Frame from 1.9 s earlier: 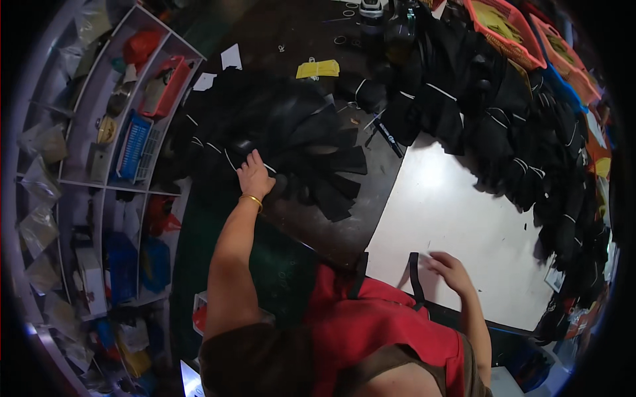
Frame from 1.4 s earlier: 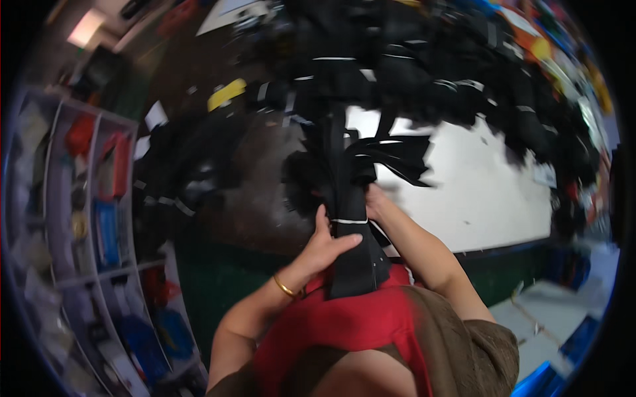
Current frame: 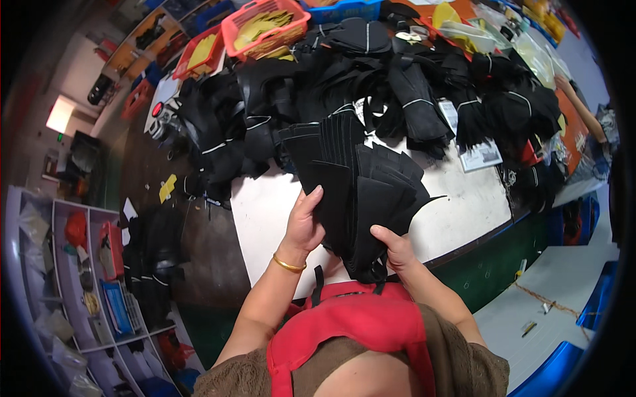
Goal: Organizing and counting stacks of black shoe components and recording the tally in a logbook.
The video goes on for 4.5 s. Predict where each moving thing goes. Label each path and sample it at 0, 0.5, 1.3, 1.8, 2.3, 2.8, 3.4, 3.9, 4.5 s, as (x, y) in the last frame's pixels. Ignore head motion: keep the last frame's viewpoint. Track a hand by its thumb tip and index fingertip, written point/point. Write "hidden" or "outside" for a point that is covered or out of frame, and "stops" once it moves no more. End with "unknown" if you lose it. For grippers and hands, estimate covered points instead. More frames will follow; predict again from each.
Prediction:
tied bundle of black curved strips: (356, 198) (352, 198) (351, 198) (359, 202) (309, 203) (282, 210) (285, 210) (294, 208) (293, 207)
left hand: (316, 186)/(328, 173) (315, 195)/(325, 175) (312, 196)/(322, 174) (332, 190)/(336, 172) (269, 181)/(282, 169) (248, 192)/(262, 179) (252, 191)/(265, 179) (255, 189)/(264, 176) (257, 188)/(264, 176)
right hand: (372, 229)/(372, 207) (365, 241)/(365, 218) (360, 244)/(360, 220) (359, 233)/(355, 208) (325, 228)/(327, 204) unknown

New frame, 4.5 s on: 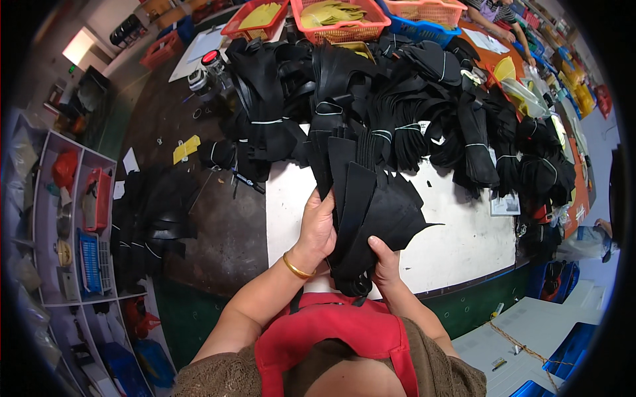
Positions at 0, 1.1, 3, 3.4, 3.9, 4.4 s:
tied bundle of black curved strips: (365, 213) (353, 216) (349, 216) (352, 215) (382, 228) (332, 239)
left hand: (336, 185)/(343, 173) (348, 228)/(324, 175) (336, 226)/(321, 180) (343, 244)/(329, 187) (355, 280)/(358, 231) (290, 277)/(293, 237)
right hand: (371, 239)/(372, 216) (383, 230)/(361, 222) (372, 239)/(351, 236) (388, 220)/(366, 210) (432, 211)/(432, 213) (449, 243)/(450, 240)

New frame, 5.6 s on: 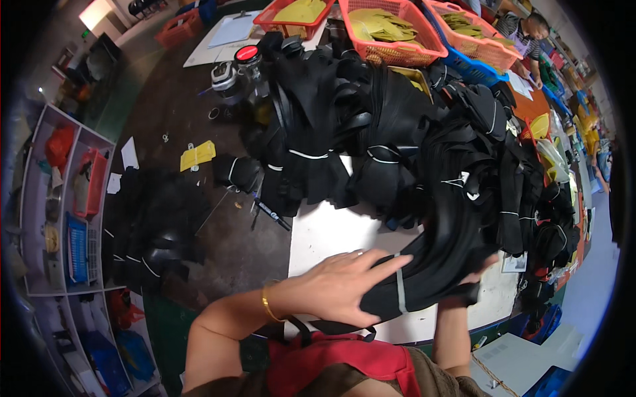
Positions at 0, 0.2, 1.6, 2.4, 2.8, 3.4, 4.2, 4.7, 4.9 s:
tied bundle of black curved strips: (429, 266) (362, 288) (224, 218) stops
tied bundle of black flared pieces: (171, 238) (171, 238) (164, 248) (268, 269) (289, 263) (285, 260) (334, 266) (230, 167) (230, 191)
left hand: (374, 316)/(407, 256) (301, 335)/(331, 278) (156, 277)/(159, 240) (237, 318)/(237, 289) (251, 311)/(249, 282) (259, 309)/(260, 284) (278, 313)/(286, 282) (251, 238)/(241, 217) (244, 255)/(244, 241)
right hand: (502, 258)/(463, 209) (446, 271)/(408, 240) (195, 258)/(189, 255) (255, 281)/(254, 254) (285, 280)/(292, 259) (270, 289)/(278, 271) (348, 255)/(358, 240) (221, 174)/(237, 128) (240, 235)/(228, 215)

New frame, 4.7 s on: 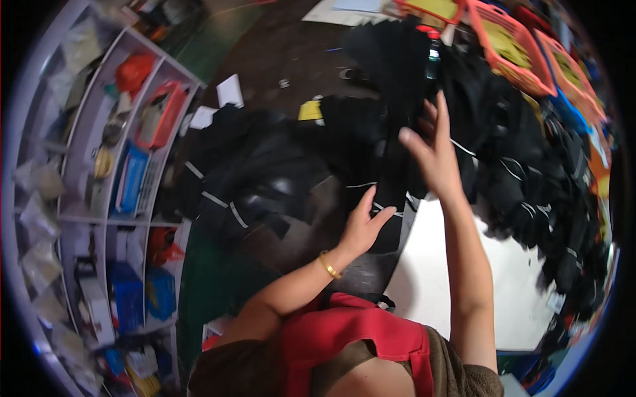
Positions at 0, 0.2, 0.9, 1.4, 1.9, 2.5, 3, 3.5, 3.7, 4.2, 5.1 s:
tied bundle of black flared pieces: (396, 134) (366, 157) (382, 178) stops
tied bundle of glossy black strips: (270, 189) (270, 189) (270, 189) (270, 189) (241, 165) (401, 279) (428, 276) (433, 282) (440, 280) (437, 279) (434, 275)
left hand: (391, 212)/(379, 187) (363, 226)/(361, 212) (234, 196)/(207, 169) (234, 201)/(217, 166) (233, 186)/(237, 148) (344, 311)/(381, 287) (361, 318)/(398, 303) (429, 269)/(440, 262) (441, 270)/(453, 263) (445, 270)/(455, 253) (441, 280)/(451, 243)
right hand: (407, 140)/(430, 101) (365, 205)/(359, 181) (355, 240)/(366, 219) (340, 263)/(345, 246) (327, 270)/(323, 254) (468, 269)/(456, 243) (466, 289)/(458, 262) (471, 303)/(457, 274) (476, 306)/(460, 275) (479, 303)/(461, 276) (478, 294)/(459, 271)

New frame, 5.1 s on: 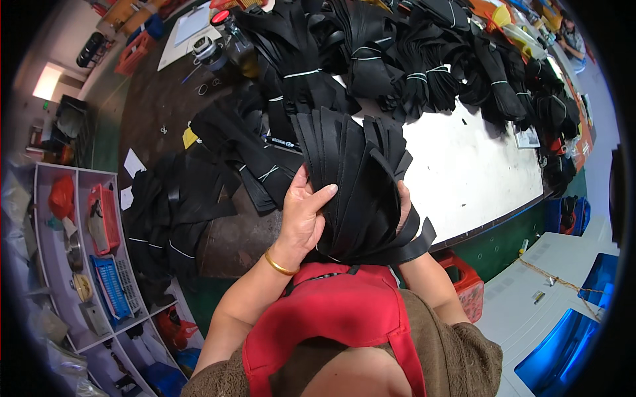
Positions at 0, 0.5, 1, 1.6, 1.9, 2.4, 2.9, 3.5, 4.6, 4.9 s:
tied bundle of glossy black strips: (356, 194) (353, 197) (348, 195) (365, 198) (365, 199) (369, 197) (367, 196) (382, 213) (452, 204) (457, 202)
left hand: (336, 189)/(324, 153) (335, 196)/(318, 156) (352, 193)/(336, 160) (383, 196)/(352, 155) (383, 194)/(355, 153) (379, 191)/(353, 154) (369, 227)/(349, 165) (337, 249)/(352, 213) (420, 89)/(399, 64) (441, 98)/(429, 69)
right hand: (402, 177)/(364, 172) (399, 183)/(365, 178) (382, 179)/(359, 178) (378, 186)/(368, 174) (372, 187)/(366, 174) (386, 176)/(366, 171) (392, 179)/(373, 171) (427, 179)/(403, 166) (486, 166)/(463, 162) (488, 163)/(462, 163)

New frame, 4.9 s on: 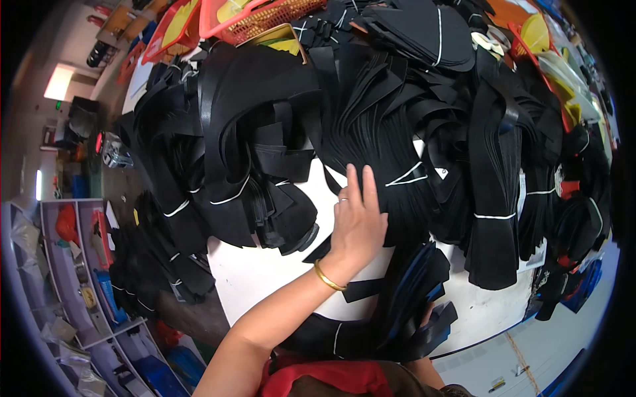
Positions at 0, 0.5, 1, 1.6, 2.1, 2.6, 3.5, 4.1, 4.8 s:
slim tied bundle of long black strips: (348, 159) (342, 159) (331, 178) (340, 176) (344, 178) (341, 183) stops
left hand: (380, 215)/(363, 169) (381, 215)/(365, 172) (345, 203)/(315, 164) (346, 209)/(320, 172) (354, 216)/(337, 182) outside (268, 112)/(262, 88) (262, 108)/(260, 88) (321, 174)/(320, 136)

